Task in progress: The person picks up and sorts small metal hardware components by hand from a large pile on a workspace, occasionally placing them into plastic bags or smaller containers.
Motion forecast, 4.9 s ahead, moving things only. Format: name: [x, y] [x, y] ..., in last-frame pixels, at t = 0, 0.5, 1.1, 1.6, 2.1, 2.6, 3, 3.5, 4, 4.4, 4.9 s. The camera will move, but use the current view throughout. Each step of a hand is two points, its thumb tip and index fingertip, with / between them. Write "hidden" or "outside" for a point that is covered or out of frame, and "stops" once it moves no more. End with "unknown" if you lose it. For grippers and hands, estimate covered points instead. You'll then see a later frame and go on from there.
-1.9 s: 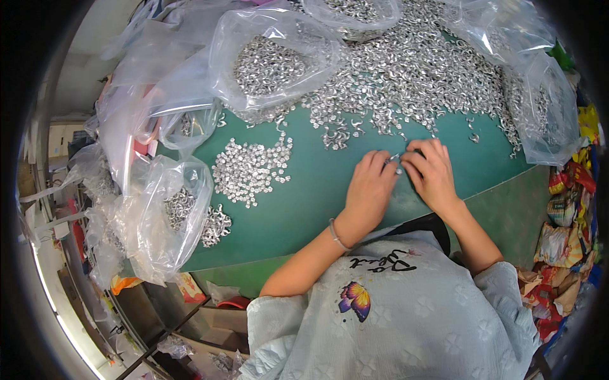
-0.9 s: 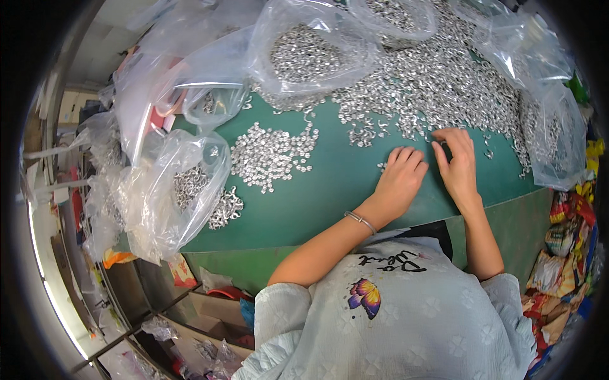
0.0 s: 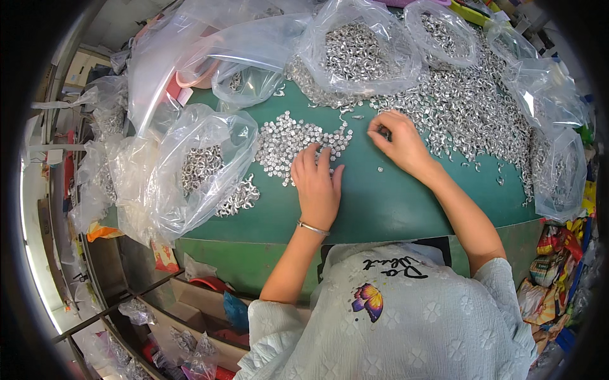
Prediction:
left hand: [335, 167]/[329, 149] [342, 162]/[342, 144] [250, 193]/[246, 176] [257, 193]/[251, 182] [267, 197]/[256, 182] [329, 151]/[330, 127] [334, 151]/[340, 134] [330, 133]/[322, 120] [324, 124]/[327, 115] [301, 140]/[299, 127] [300, 184]/[304, 169]
right hand: [371, 133]/[373, 131] [361, 135]/[364, 130] [359, 121]/[354, 115] [381, 137]/[380, 130] [379, 132]/[380, 127] [378, 126]/[383, 123] [376, 120]/[379, 119] [351, 143]/[355, 140] [342, 117]/[340, 114] [334, 132]/[335, 125] [362, 164]/[358, 153]

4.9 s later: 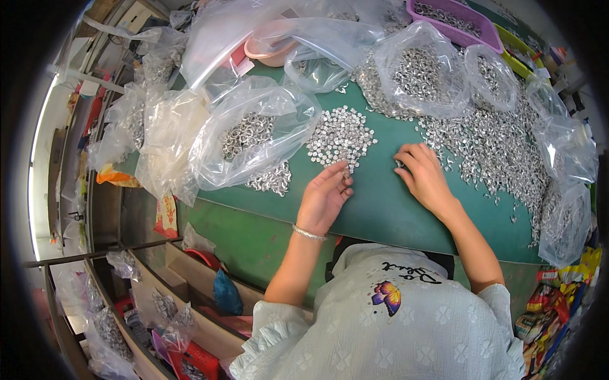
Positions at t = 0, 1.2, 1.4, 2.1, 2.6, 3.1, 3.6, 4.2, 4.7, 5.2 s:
left hand: [342, 174]/[348, 162] outside [262, 312]/[234, 302] [446, 146]/[440, 121] [431, 198]/[441, 173] [471, 182]/[474, 153] [412, 183]/[414, 156] [452, 195]/[469, 175] [441, 161]/[450, 158] [421, 180]/[434, 168]
right hand: [400, 171]/[399, 160] [468, 173]/[471, 160] [454, 190]/[466, 166] [455, 169]/[471, 145] [440, 206]/[446, 180] [478, 177]/[484, 153] [488, 155]/[497, 135] [481, 190]/[485, 177] [467, 203]/[471, 188] [457, 209]/[458, 199]

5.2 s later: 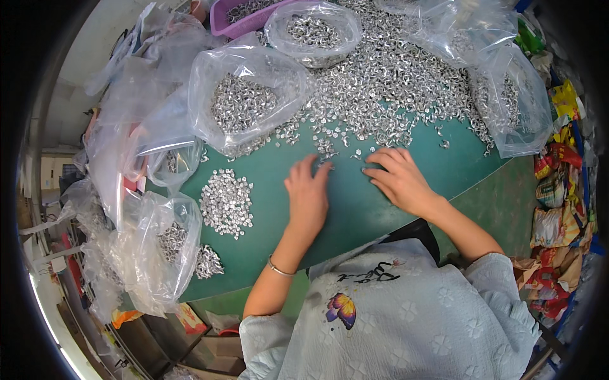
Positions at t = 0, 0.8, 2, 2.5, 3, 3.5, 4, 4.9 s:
left hand: [322, 180]/[326, 161] [354, 181]/[358, 167] [364, 182]/[368, 175] [370, 182]/[374, 175] [376, 186]/[381, 177] [376, 188]/[381, 175] [375, 197]/[385, 184] [390, 199]/[401, 176]
right hand: [374, 181]/[368, 173] [369, 181]/[368, 169] [442, 147]/[445, 142] [440, 149]/[444, 147] [429, 154]/[435, 144] [399, 179]/[400, 168] [432, 153]/[438, 140] [424, 154]/[426, 145]

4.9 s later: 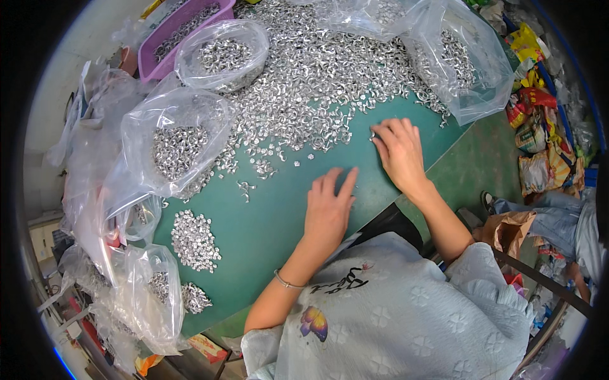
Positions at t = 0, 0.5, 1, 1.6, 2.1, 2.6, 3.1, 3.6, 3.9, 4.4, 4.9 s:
bunch of curved metal pieces: hidden hidden hidden [320, 206] [318, 204] [316, 202] [318, 202] [322, 205] [317, 202] [325, 194] [333, 186]
left hand: [349, 200]/[353, 175] [346, 205]/[349, 185] [333, 213]/[332, 201] [301, 176]/[302, 159] [345, 202]/[342, 180] [329, 212]/[327, 196] [332, 212]/[329, 196] [330, 211]/[325, 188] [326, 214]/[329, 199] [315, 224]/[330, 199] [327, 215]/[330, 189]
right hand: [373, 145]/[373, 135] [344, 162]/[331, 149] [355, 140]/[352, 129] [348, 163]/[346, 155] [344, 138]/[342, 131] [340, 142]/[342, 138] [344, 139]/[347, 137] [344, 202]/[344, 196] [389, 141]/[395, 117] [397, 143]/[398, 133] [398, 169]/[396, 155]

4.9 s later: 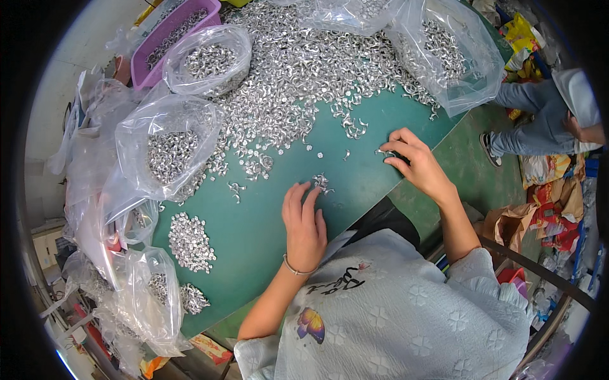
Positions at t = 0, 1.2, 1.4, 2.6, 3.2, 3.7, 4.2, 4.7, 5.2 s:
bunch of curved metal pieces: [322, 183] [320, 185] [319, 186] [319, 186] [323, 186] [335, 180] [333, 179] [338, 172] [399, 134]
few curved metal hooks: hidden hidden hidden [257, 246] [243, 252] [239, 258] [239, 258] [244, 255] [245, 252]
left hand: [317, 213]/[318, 186] [335, 206]/[332, 186] [335, 228]/[332, 211] [268, 249]/[264, 242] [250, 255]/[244, 249] [320, 207]/[316, 196] [328, 186]/[324, 186] [249, 246]/[244, 246] [250, 247]/[241, 240]
right hand: [387, 164]/[385, 149] [368, 181]/[364, 167] [365, 193]/[361, 184] [322, 207]/[315, 201] [327, 199]/[321, 177] [347, 192]/[347, 184] [344, 196]/[344, 186] [334, 189]/[333, 180] [348, 169]/[350, 150]

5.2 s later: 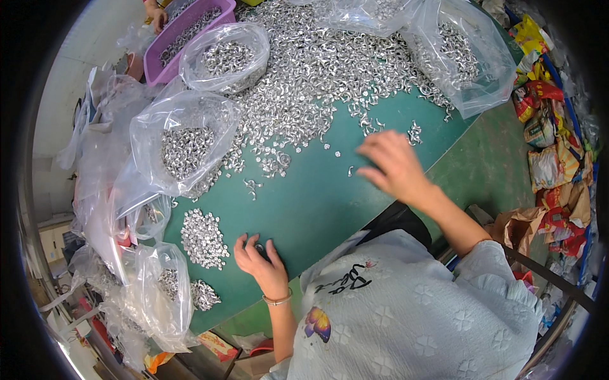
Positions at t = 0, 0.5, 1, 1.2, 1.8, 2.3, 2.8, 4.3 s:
left hand: [263, 244]/[255, 238] [314, 198]/[309, 178] [314, 168]/[320, 154] [314, 178]/[312, 165] [317, 195]/[313, 183] [363, 182]/[366, 162] [337, 194]/[338, 183] [328, 194]/[324, 178]
right hand: [364, 168]/[366, 150] [404, 136]/[407, 124] [360, 166]/[353, 160] [371, 146]/[368, 136] [349, 180]/[349, 175] [401, 158]/[402, 153] [344, 153]/[340, 145] [343, 168]/[340, 161]

